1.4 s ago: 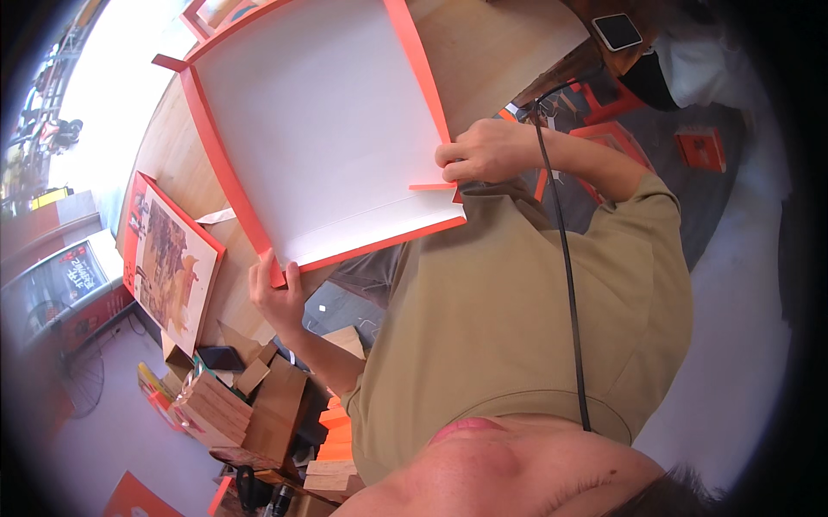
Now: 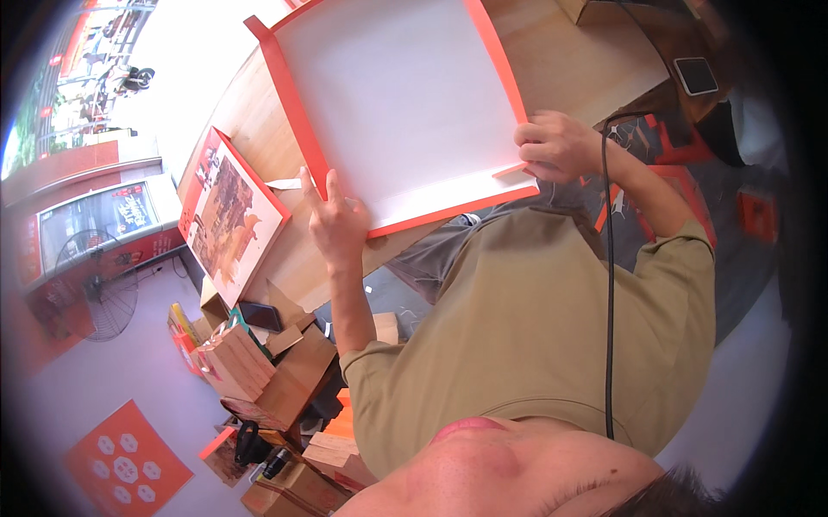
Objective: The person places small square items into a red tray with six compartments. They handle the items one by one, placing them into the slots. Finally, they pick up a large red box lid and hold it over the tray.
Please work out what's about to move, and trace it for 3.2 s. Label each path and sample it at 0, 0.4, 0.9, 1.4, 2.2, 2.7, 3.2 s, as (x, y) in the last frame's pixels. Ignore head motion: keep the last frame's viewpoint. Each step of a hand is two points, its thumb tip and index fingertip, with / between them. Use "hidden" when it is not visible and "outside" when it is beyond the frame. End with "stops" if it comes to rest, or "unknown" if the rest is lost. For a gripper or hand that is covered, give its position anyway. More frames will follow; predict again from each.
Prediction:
large red box lid with white interior: (399, 110) (397, 119) (389, 138) (387, 138) (388, 140) (379, 137) (378, 120)
left hand: (342, 197)/(329, 171) (345, 218)/(339, 215) (377, 247)/(360, 242) (367, 239)/(362, 223) (371, 233)/(362, 231) (386, 264)/(355, 219) (335, 237)/(330, 216)

